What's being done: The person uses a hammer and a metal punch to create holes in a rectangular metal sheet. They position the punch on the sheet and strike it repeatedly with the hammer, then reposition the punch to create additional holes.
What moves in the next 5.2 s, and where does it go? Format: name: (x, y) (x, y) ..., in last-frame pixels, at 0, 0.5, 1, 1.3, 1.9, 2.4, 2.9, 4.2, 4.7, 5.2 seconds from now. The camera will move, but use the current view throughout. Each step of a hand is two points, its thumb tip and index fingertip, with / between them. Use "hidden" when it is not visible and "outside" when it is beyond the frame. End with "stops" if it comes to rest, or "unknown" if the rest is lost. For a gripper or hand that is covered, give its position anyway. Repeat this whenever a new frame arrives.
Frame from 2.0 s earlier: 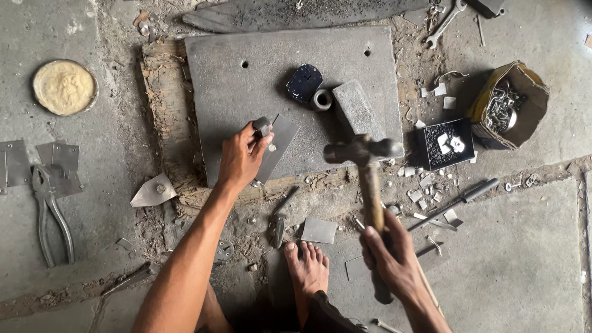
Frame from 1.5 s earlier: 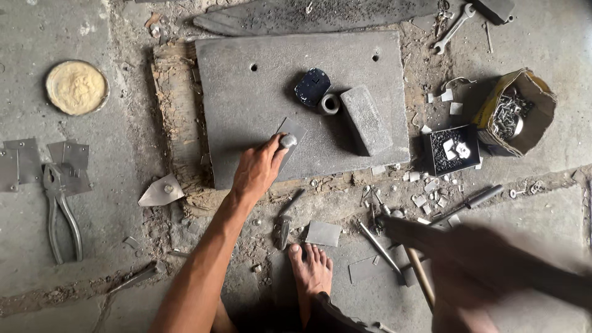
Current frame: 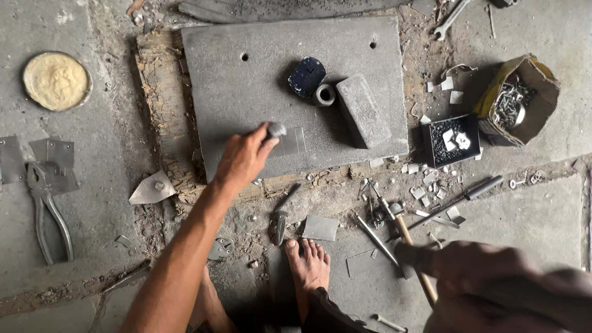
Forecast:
ball-peen hammer with wooden handle: (518, 291) (327, 185) (340, 198) (359, 191) (355, 182) (333, 204) (324, 209) (494, 258) (355, 185) (363, 187)
thick steel bar punch: (275, 131) (236, 136) (260, 116) (264, 119) (283, 134) (252, 114) (254, 111) (284, 131) (262, 114) (263, 116)
left hand: (270, 141)/(271, 131) (244, 135)/(246, 128) (267, 124)/(268, 116) (270, 126)/(270, 119) (274, 136)/(280, 125) (260, 122)/(260, 113) (260, 118)/(261, 110) (276, 136)/(278, 122) (268, 124)/(272, 119) (268, 126)/(268, 116)
right hand: (435, 268)/(430, 253) (329, 211)/(336, 211) (340, 227)/(344, 217) (355, 221)/(356, 214) (351, 203)/(358, 213) (333, 227)/(339, 229) (325, 227)/(331, 227) (442, 243)/(417, 233) (352, 214)/(353, 211) (358, 214)/(359, 214)

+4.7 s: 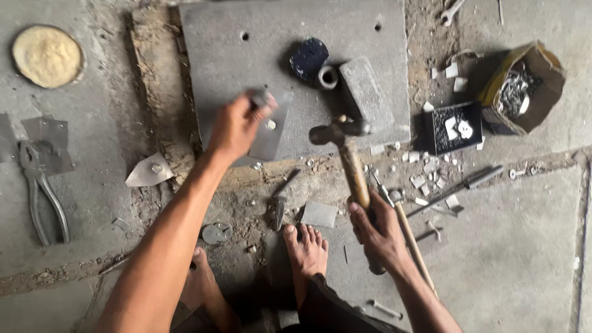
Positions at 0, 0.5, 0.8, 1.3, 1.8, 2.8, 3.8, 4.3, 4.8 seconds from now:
ball-peen hammer with wooden handle: (355, 178) (363, 180) (486, 235) (335, 175) (360, 181) (335, 165) (495, 258) (323, 200) (336, 220)
thick steel bar punch: (260, 99) (262, 100) (269, 106) (280, 132) (247, 98) (279, 118) (257, 98) (218, 99) (245, 193)
left hand: (267, 109)/(271, 105) (267, 111)/(267, 100) (271, 117)/(269, 107) (276, 127)/(286, 122) (257, 107)/(258, 99) (272, 122)/(279, 111) (261, 109)/(260, 100) (236, 104)/(239, 100) (256, 167)/(253, 160)
right hand: (351, 207)/(351, 204) (357, 208)/(358, 207) (411, 237)/(403, 226) (335, 207)/(341, 202) (353, 212)/(357, 209) (337, 197)/(342, 197) (430, 235)/(415, 222) (327, 226)/(328, 223) (341, 219)/(344, 213)

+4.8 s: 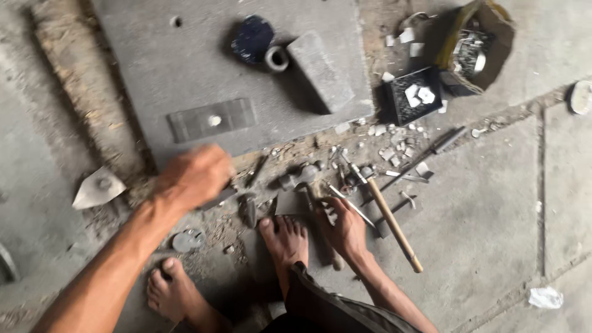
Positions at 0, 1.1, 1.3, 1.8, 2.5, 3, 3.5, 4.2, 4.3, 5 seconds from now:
ball-peen hammer with wooden handle: (316, 211) (323, 213) (323, 213) (320, 206) (323, 208) (340, 197) (308, 141) (298, 153) (304, 144) (331, 215)
tapered steel punch: (249, 211) (249, 211) (249, 211) (256, 198) (211, 119) (228, 96) (237, 108) (234, 114) (233, 102) (228, 134)
rectangular metal sheet: (214, 120) (238, 108) stops
left hand: (226, 168)/(222, 161) (242, 129)/(224, 94) (239, 130)/(221, 107) (268, 204)/(255, 202) (220, 121)/(223, 118) (241, 103)/(239, 93) (252, 114)/(248, 97) (249, 110)/(250, 100) (246, 111)/(244, 99) (233, 145)/(233, 142)
right hand: (321, 209)/(324, 203) (310, 152)/(309, 141) (325, 173)/(322, 164) (319, 219)/(324, 207) (321, 220)/(331, 196) (339, 222)/(343, 202) (326, 175)/(329, 147) (310, 177)/(311, 131) (317, 183)/(322, 138) (326, 222)/(327, 201)

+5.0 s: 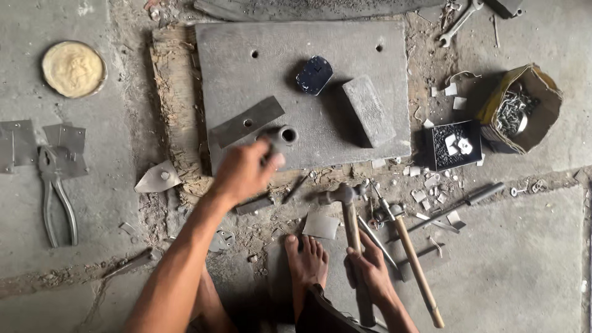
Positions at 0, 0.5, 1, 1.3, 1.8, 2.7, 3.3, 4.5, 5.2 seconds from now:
ball-peen hammer with wooden handle: (353, 239) (353, 242) (353, 242) (353, 242) (353, 242) (353, 242) (353, 242) (353, 236) (454, 232)
tapered steel punch: (272, 148) (280, 230) stops
rectangular metal sheet: (247, 122) (250, 122) (307, 143) (314, 143) (313, 150) (321, 155) (312, 138) (259, 105) (259, 102)
left hand: (275, 158)/(275, 156) (235, 131)/(237, 114) (289, 154)/(294, 142) (294, 152)/(298, 140) (296, 164)/(299, 153) (303, 172)/(303, 162) (291, 159)/(290, 149) (269, 140)/(250, 77) (268, 147)/(248, 68)
right hand: (348, 246)/(351, 226) (345, 207)/(342, 195) (312, 151)/(315, 137) (327, 149)/(321, 139) (325, 152)/(317, 143) (332, 160)/(325, 152) (358, 157)/(357, 152) (349, 224)/(350, 215) (378, 209)/(380, 207)

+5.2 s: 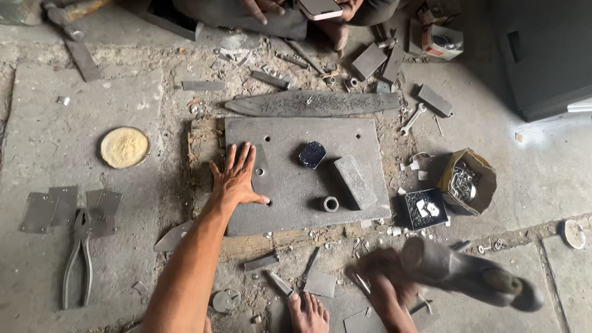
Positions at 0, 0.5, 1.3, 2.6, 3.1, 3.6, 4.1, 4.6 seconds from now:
ball-peen hammer with wooden handle: (435, 270) (340, 231) (340, 235) (313, 194) (303, 184) (290, 182) (301, 186) (295, 185)
right hand: (368, 264)/(369, 263) (306, 222)/(307, 213) (307, 225)/(309, 216) (319, 223)/(327, 202) (312, 209)/(319, 190) (303, 209)/(309, 191) (307, 209)/(314, 189) (309, 211)/(315, 192)

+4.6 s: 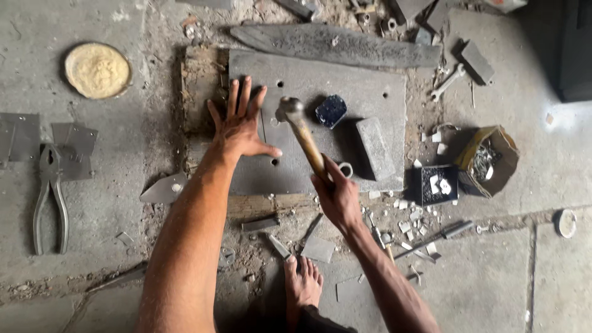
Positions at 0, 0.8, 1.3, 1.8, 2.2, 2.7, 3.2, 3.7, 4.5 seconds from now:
ball-peen hammer with wooden handle: (309, 148) (309, 143) (308, 142) (309, 147) (307, 151) (302, 147) (341, 204) (321, 182) (306, 154)
rectangular metal sheet: (275, 121) (277, 122) (276, 121) (279, 124) (276, 124) (277, 126) (288, 121) (269, 134) (274, 136)
left hand: (279, 159)/(261, 85) (278, 161)/(261, 87) (278, 160)/(261, 86) (279, 159)/(261, 87) (279, 160)/(260, 87) (280, 161)/(261, 88) (278, 122)/(272, 101) (270, 163)/(262, 105) (273, 165)/(262, 105)
right hand: (317, 179)/(327, 157) (315, 171)/(324, 150) (312, 172)/(321, 151) (312, 176)/(321, 153) (314, 178)/(323, 156) (308, 172)/(315, 151) (336, 227)/(347, 211) (326, 212)/(336, 189) (313, 181)/(322, 159)

